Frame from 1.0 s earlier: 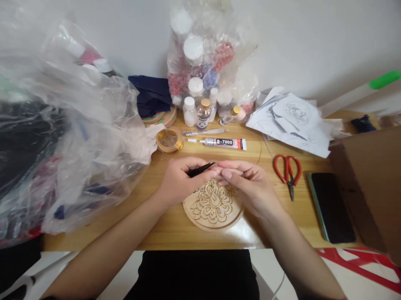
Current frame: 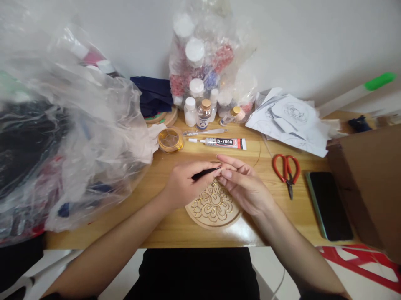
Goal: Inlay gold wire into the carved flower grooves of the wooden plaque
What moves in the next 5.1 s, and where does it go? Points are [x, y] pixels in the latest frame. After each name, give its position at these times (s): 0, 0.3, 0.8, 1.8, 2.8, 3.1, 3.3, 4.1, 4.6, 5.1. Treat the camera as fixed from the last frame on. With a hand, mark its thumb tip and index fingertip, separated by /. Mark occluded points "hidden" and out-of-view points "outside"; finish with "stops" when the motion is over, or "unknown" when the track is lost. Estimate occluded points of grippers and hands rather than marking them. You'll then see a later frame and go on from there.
black tweezers: [205, 172] [205, 172] [205, 173] [203, 173] [202, 174] [202, 174] [203, 174] [203, 173] [202, 172] [204, 164]
left hand: [217, 172]/[222, 170] [216, 172]/[221, 170] [218, 173]/[221, 172] [218, 172]/[217, 178] [219, 172]/[218, 181] [218, 172]/[218, 177] [219, 173]/[219, 177] [220, 173]/[218, 181] [218, 171]/[221, 171] [212, 165]/[214, 160]
right hand: [222, 173]/[221, 156] [222, 173]/[221, 157] [222, 173]/[224, 158] [222, 173]/[223, 160] [222, 176]/[224, 161] [220, 178]/[223, 160] [221, 176]/[224, 162] [224, 174]/[226, 163] [228, 168]/[225, 161] [236, 160]/[229, 148]

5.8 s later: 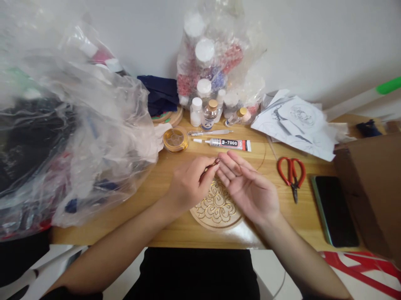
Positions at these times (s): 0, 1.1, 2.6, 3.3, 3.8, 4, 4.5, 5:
black tweezers: [210, 166] [211, 165] [199, 166] [199, 162] [195, 155] [195, 156] [208, 190] [217, 187]
thin gold wire strand: [263, 150] [262, 149] [265, 150] [266, 150] [269, 149] [279, 153] hidden hidden
left hand: [214, 167]/[218, 164] [213, 165]/[215, 167] [217, 162]/[218, 162] [212, 160]/[209, 167] [214, 156]/[203, 162] [218, 159]/[204, 164] [226, 206]/[198, 205] unknown
right hand: [239, 167]/[231, 152] [238, 168]/[229, 153] [234, 169]/[224, 155] [237, 170]/[224, 156] [237, 167]/[228, 156] [241, 174]/[235, 158] [262, 152]/[247, 142] [259, 143]/[247, 134]

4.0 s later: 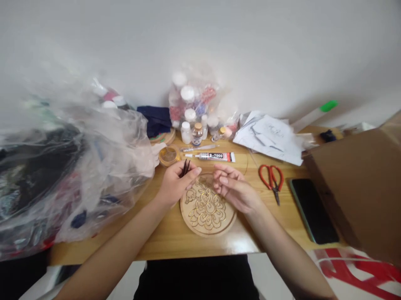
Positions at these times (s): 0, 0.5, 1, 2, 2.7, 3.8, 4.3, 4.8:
black tweezers: [185, 168] [191, 179] [198, 177] [209, 173] [236, 164] [239, 159] [255, 177] [263, 186]
thin gold wire strand: [246, 161] hidden hidden [262, 178] [245, 157] hidden hidden hidden
left hand: [202, 169]/[193, 174] [210, 205]/[188, 208] unknown
right hand: [221, 180]/[216, 167] [240, 162]/[228, 154] [238, 154]/[228, 148] [214, 195]/[207, 190] [229, 161]/[228, 171] [240, 158]/[232, 166] [258, 181]/[259, 186] [242, 181]/[240, 185]

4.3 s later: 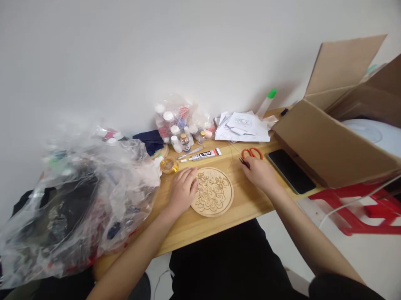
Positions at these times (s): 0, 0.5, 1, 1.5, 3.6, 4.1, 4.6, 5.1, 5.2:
black tweezers: [244, 163] [251, 168] [258, 173] [258, 173] [258, 173] [258, 173] [258, 173] hidden hidden
right hand: [242, 163]/[244, 166] [230, 167]/[231, 170] [228, 165]/[229, 165] [229, 161]/[230, 163] [209, 168]/[209, 169] [210, 166]/[211, 169] [228, 142]/[231, 147] [223, 143]/[223, 152] [221, 144]/[221, 155]

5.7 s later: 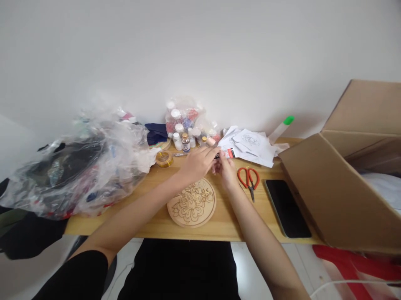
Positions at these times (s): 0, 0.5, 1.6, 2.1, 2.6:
B-7000 glue tube: [222, 155] [219, 156] [233, 155] [235, 164] [222, 173]
left hand: [216, 159]/[219, 149] [197, 165]/[191, 166] [197, 175]/[193, 180] [206, 181]/[201, 181] [204, 182]/[198, 182]
right hand: [220, 149]/[214, 163] [226, 147]/[218, 154] [241, 144]/[232, 153] [237, 146]/[226, 159] [220, 159]/[215, 169]

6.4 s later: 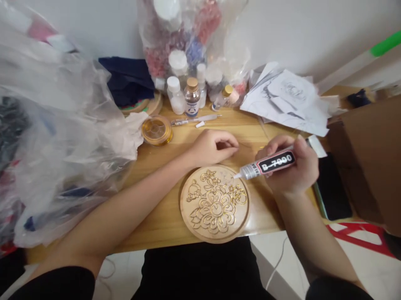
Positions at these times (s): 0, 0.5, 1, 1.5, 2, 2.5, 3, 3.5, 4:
B-7000 glue tube: [276, 163] [257, 169] [254, 173] stops
left hand: [237, 151]/[237, 151] [234, 168]/[231, 169] [233, 166]/[228, 169] stops
right hand: [300, 136]/[270, 155] [259, 154]/[243, 164] [258, 160]/[242, 168] [254, 160]/[239, 167] [253, 159]/[240, 169] [254, 160]/[240, 170] [255, 159]/[241, 171] [253, 159]/[240, 171] [257, 159]/[241, 170]

